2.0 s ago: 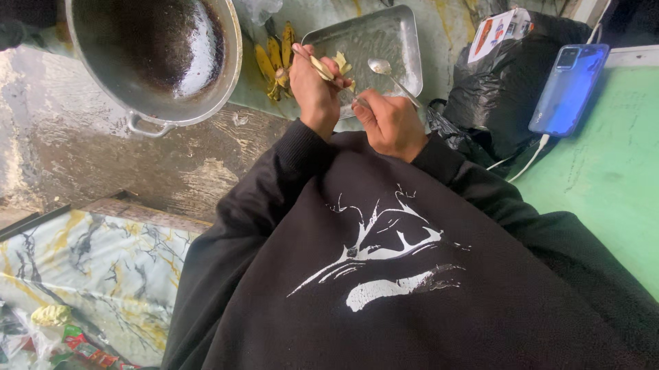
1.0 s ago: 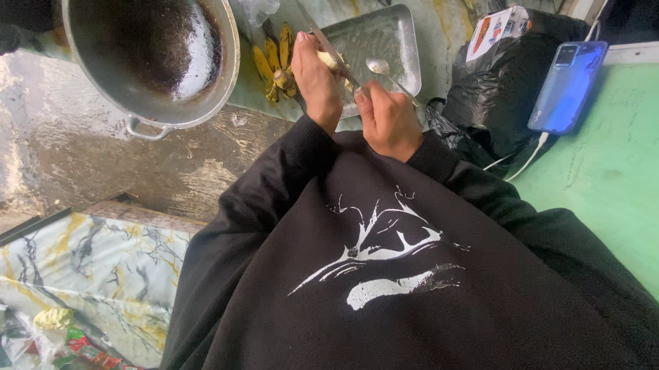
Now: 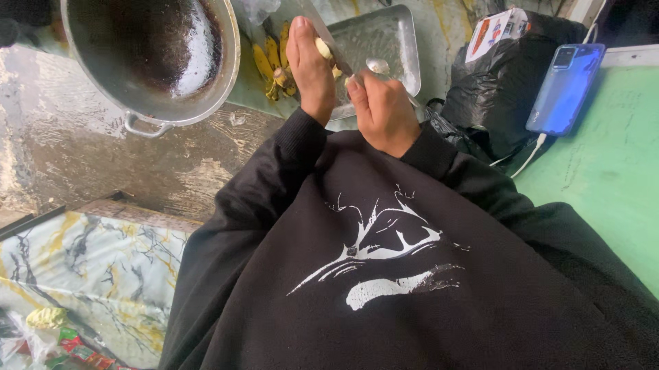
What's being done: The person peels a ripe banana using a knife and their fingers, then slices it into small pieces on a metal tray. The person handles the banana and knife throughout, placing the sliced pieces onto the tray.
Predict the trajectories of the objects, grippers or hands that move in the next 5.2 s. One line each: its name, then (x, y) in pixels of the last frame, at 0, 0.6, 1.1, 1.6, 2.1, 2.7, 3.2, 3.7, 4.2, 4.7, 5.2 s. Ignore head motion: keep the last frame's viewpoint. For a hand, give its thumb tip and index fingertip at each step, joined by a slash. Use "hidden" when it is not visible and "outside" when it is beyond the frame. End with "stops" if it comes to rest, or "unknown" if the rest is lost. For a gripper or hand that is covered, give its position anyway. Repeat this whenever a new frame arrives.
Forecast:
kitchen knife: (326, 43) (324, 47) (315, 51) (314, 50) (315, 49) (331, 48) (318, 47) (316, 47) (313, 50) (309, 54) (305, 55)
peeled banana: (323, 48) (310, 39) (296, 39) (302, 43) (304, 38) (320, 41) (311, 54) (311, 55) (309, 57) (307, 61) (309, 63)
left hand: (299, 24)/(317, 29) (287, 10)/(304, 30) (271, 9)/(293, 26) (276, 6)/(292, 29) (273, 7)/(298, 25) (281, 9)/(307, 5) (250, 1)/outside (247, 0)/outside (235, 1)/outside (225, 7)/(302, 6) (221, 24)/outside
right hand: (350, 82)/(356, 90) (348, 84)/(354, 91) (347, 91)/(356, 97) (344, 90)/(352, 93) (341, 83)/(346, 85) (347, 77)/(348, 92) (348, 89)/(348, 101) (346, 92)/(349, 103) (342, 96)/(348, 106) (338, 99)/(350, 110) (334, 97)/(346, 112)

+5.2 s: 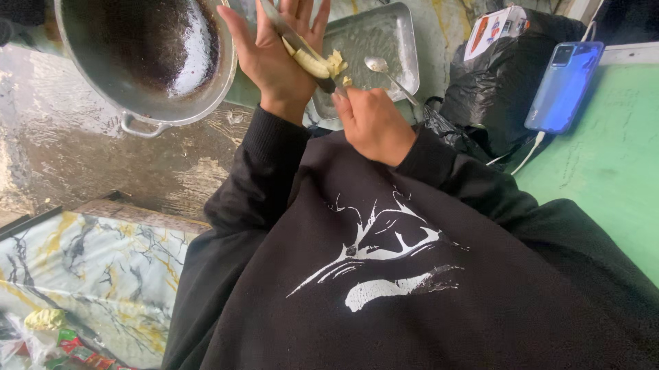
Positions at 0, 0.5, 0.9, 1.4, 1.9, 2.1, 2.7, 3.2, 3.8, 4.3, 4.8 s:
kitchen knife: (305, 53) (362, 70) (362, 71) (365, 70) (363, 66) (363, 65) (373, 63) (378, 58) (378, 59) (379, 52) (380, 52)
peeled banana: (308, 62) (349, 50) (365, 57) (375, 58) (372, 58) (371, 58) (378, 51) (381, 48) (384, 50) (387, 57) (370, 69)
left hand: (219, 22)/outside (294, 23)/(338, 8) (343, 68)/(355, 46) (345, 63)/(350, 50) (342, 60)/(348, 58) (342, 61)/(346, 59) (341, 67)/(345, 60) (352, 74)/(349, 53) (359, 80)/(356, 33) (358, 82)/(356, 54) (351, 80)/(344, 60)
right hand: (334, 97)/(345, 111) (368, 88)/(371, 98) (375, 93)/(384, 92) (379, 96)/(389, 96) (376, 93)/(388, 92) (375, 91)/(387, 91) (381, 87)/(395, 85) (386, 86)/(398, 80) (385, 86)/(397, 78) stops

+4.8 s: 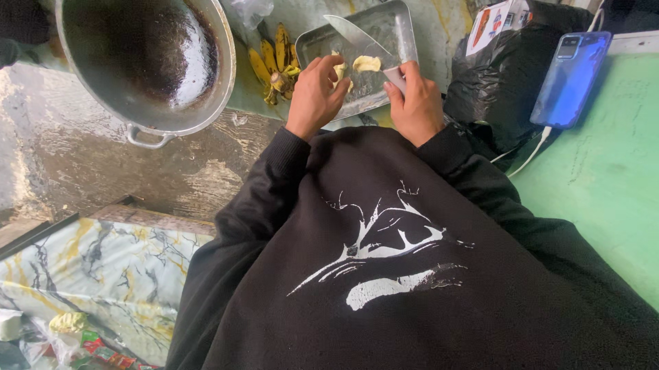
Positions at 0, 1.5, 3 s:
kitchen knife: (376, 50) (367, 64) (369, 71)
bunch of ripe bananas: (274, 67) (276, 59) (269, 52)
left hand: (348, 81)/(341, 61) (284, 80)/(267, 66) (280, 77)/(269, 78)
right hand: (386, 82)/(398, 72) (379, 92)/(391, 85) (378, 93)/(387, 88)

